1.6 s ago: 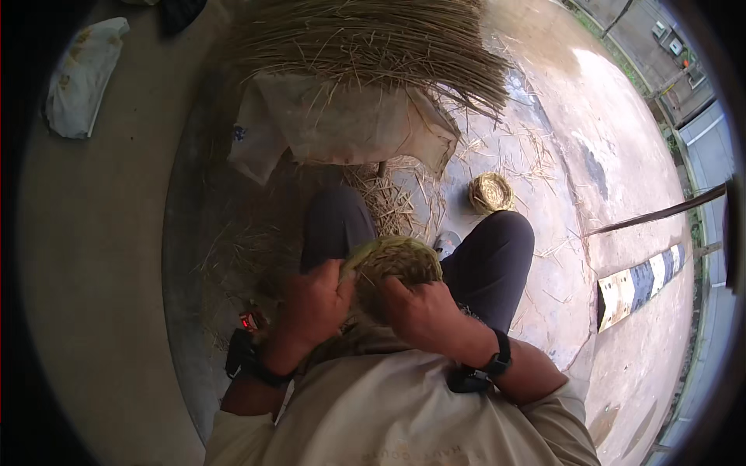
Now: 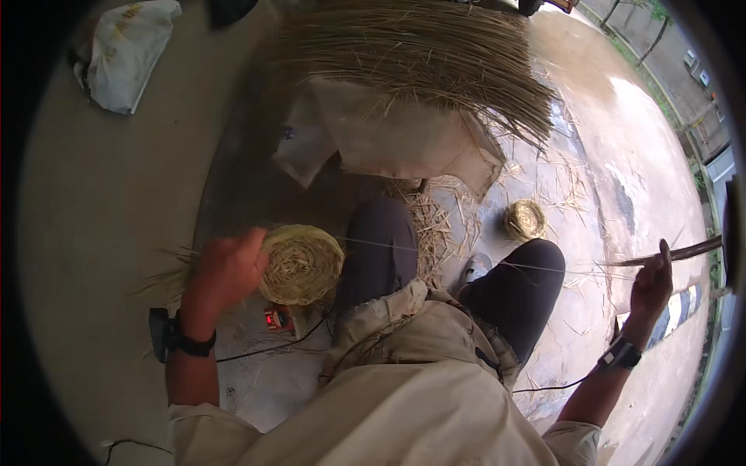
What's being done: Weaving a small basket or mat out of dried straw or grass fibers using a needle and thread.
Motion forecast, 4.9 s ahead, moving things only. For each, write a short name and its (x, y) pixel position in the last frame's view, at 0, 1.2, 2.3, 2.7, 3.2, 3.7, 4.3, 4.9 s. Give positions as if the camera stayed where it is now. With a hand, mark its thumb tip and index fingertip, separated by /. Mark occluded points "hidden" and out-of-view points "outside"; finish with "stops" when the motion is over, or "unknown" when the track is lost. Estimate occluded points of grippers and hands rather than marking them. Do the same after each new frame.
partly woven straw basket: (298, 264) (416, 325) (415, 308) (401, 300) (409, 289) (419, 292) (422, 282) (425, 296)
long metal needle with thread: (674, 241) (506, 217) (355, 368) (395, 338) (441, 299) hidden hidden hidden
left hand: (268, 253)/(264, 240) (397, 300)/(413, 277) (394, 309)/(396, 284) (370, 282)/(364, 278) (375, 275)/(370, 265) (387, 283)/(382, 272) (384, 287)/(379, 272) (390, 307)/(394, 294)
right hand: (656, 257)/(658, 239) (490, 222)/(476, 238) (386, 367)/(372, 364) (503, 294)/(488, 284) (462, 330)/(457, 312) (422, 321)/(422, 310) (413, 320)/(407, 304) (417, 287)/(414, 275)

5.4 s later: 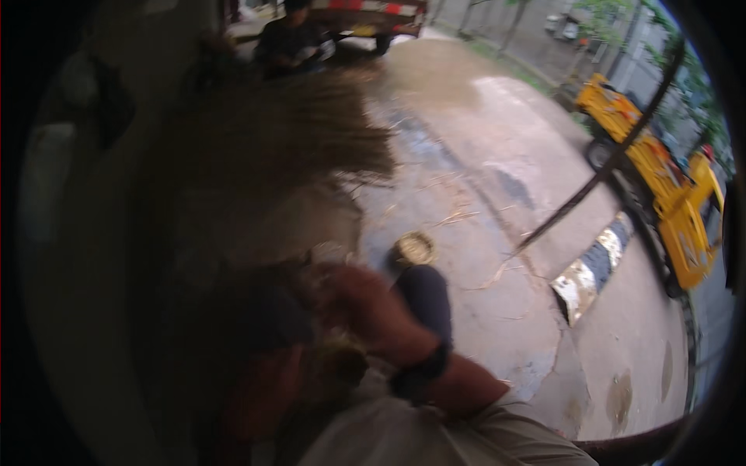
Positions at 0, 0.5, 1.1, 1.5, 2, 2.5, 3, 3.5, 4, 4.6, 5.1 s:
partly woven straw basket: (331, 367) (249, 375) (326, 385) (328, 386) (337, 384) (322, 372) (297, 360) (314, 359) (322, 349) (325, 337) (336, 373)
long metal needle with thread: hidden hidden hidden hidden (356, 288) (287, 437) hidden hidden hidden (272, 323) (297, 323)
left hand: (294, 374)/(292, 356) (220, 371)/(215, 354) (308, 369)/(314, 345) (302, 369)/(308, 350) (299, 378)/(297, 364) (294, 377)/(290, 354) (260, 357)/(258, 357) (282, 359)/(277, 352) (289, 356)/(283, 352) (294, 355)/(286, 342) (317, 365)/(312, 359)
right hand: (337, 276)/(317, 275) (518, 253)/(515, 235) (375, 353)/(372, 359) (347, 301)/(341, 317) (359, 302)/(349, 315) (306, 434)/(293, 433) (424, 303)/(412, 301) (333, 381)/(324, 368) (326, 381)/(324, 373) (315, 369)/(319, 368) (308, 323)/(313, 321)

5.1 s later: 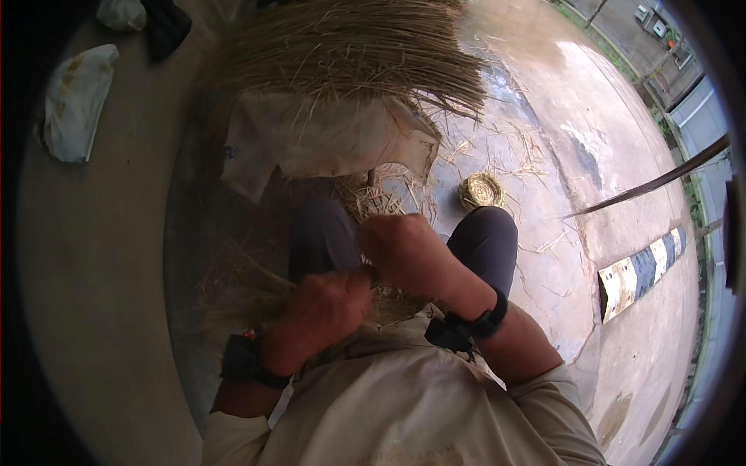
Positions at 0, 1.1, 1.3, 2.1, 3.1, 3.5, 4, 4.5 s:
partly woven straw basket: (385, 305) (368, 317) (368, 314) (377, 316) (369, 304) (341, 268) (369, 280) (380, 271)
long metal needle with thread: (353, 239) (351, 230) (389, 276) (455, 211) (521, 228) (544, 234) hidden hidden
left hand: (364, 292)/(361, 284) (336, 299)/(350, 268) (340, 295)/(356, 264) (335, 304)/(338, 281) (345, 287)/(335, 282) (303, 262)/(298, 260) (332, 275)/(326, 269) (342, 276)/(335, 269)
right hand: (366, 241)/(372, 239) (366, 256)/(352, 250) (414, 284)/(409, 287) (439, 231)/(428, 248) (399, 333)/(381, 320) (544, 257)/(533, 250) (381, 307)/(379, 295) (374, 306)/(374, 297)

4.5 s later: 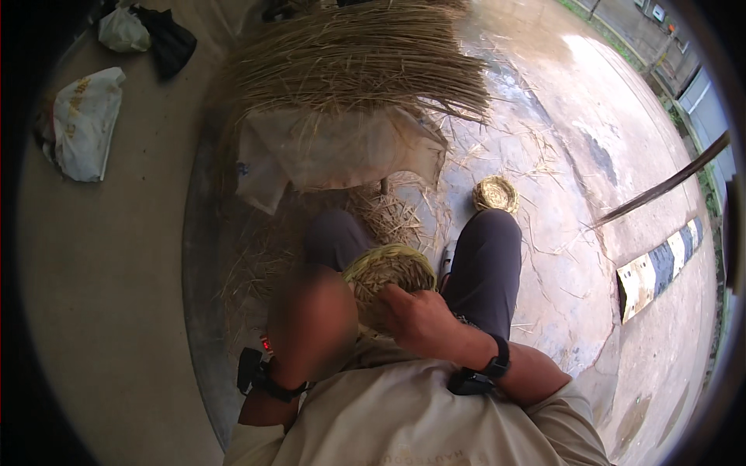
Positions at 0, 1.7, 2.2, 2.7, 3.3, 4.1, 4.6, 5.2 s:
partly woven straw basket: (387, 282) (315, 299) (384, 331) (387, 330) (389, 331) (366, 308) (378, 296) (388, 286)
long metal needle with thread: hidden (647, 186) (387, 276) (429, 205) hidden hidden hidden hidden
left hand: (349, 288)/(343, 281) (280, 292)/(275, 274) (360, 311)/(366, 276) (364, 304)/(373, 282) (351, 314)/(355, 295) (327, 296)/(322, 296) (339, 288)/(334, 280) (351, 291)/(344, 282)
right hand: (382, 316)/(383, 307) (620, 213)/(617, 197) (407, 286)/(397, 295) (436, 224)/(417, 243) (420, 232)/(404, 246) (478, 282)/(461, 275) (398, 330)/(393, 316) (383, 322)/(384, 314)

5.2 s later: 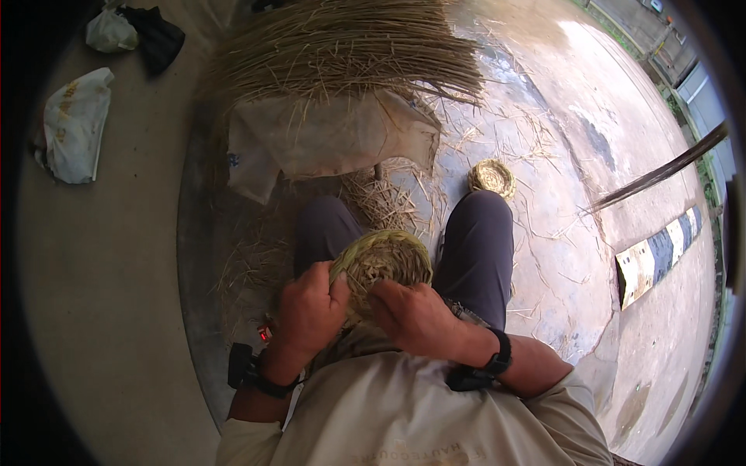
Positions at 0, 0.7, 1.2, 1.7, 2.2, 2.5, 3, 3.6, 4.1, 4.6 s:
partly woven straw basket: (380, 271) (374, 295) (389, 300) (317, 291) (375, 314) (381, 314) (381, 319) (380, 300) (359, 293) (371, 283)
long metal needle with thread: hidden (349, 235) (358, 232) (636, 157) (406, 271) (482, 208) (419, 293) (336, 385) (459, 276) (419, 263)
left hand: (342, 278)/(335, 269) (356, 286)/(354, 273) (367, 292)/(369, 276) (281, 283)/(278, 264) (344, 293)/(352, 261) (357, 290)/(364, 263) (337, 308)/(339, 285) (347, 298)/(344, 270) (323, 281)/(318, 279) (334, 276)/(326, 271)
right hand: (376, 309)/(376, 301) (384, 272)/(388, 264) (384, 222)/(372, 215) (620, 179)/(610, 161) (420, 283)/(414, 283) (447, 213)/(425, 234) (423, 241)/(414, 264) (348, 379)/(327, 372) (504, 248)/(488, 234) (385, 318)/(379, 301)

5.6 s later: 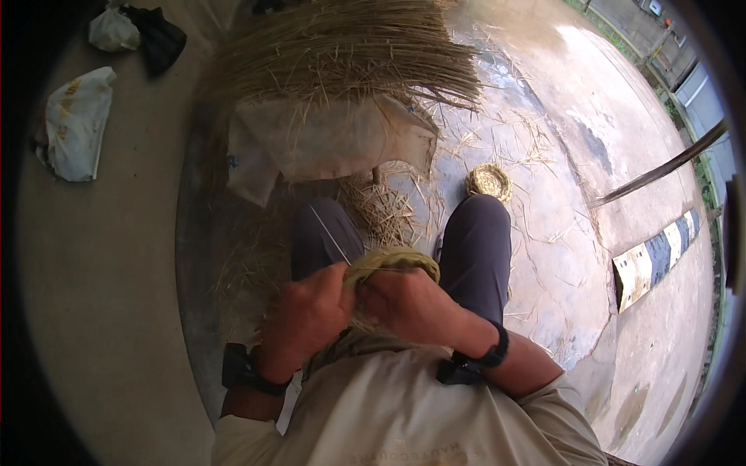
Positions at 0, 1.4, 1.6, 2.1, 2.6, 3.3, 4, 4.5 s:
partly woven straw basket: (389, 271) (329, 307) (374, 317) (370, 313) (363, 314) (365, 308) (372, 295) (377, 286)
long metal needle with thread: (331, 236) (583, 139) (339, 233) (361, 247) (376, 256) (384, 224) hidden hidden
left hand: (345, 285)/(341, 266) (290, 300)/(286, 283) (339, 301)/(342, 278) (341, 291)/(351, 263) (330, 291)/(337, 267) (335, 286)/(334, 270) (352, 285)/(352, 270) (352, 284)/(350, 277)
right hand: (368, 305)/(369, 300) (592, 163)/(585, 138) (369, 248)/(351, 238) (431, 256)/(422, 271) (389, 274)/(389, 278) (394, 261)/(384, 242) (373, 256)/(355, 256) (393, 386)/(372, 396)

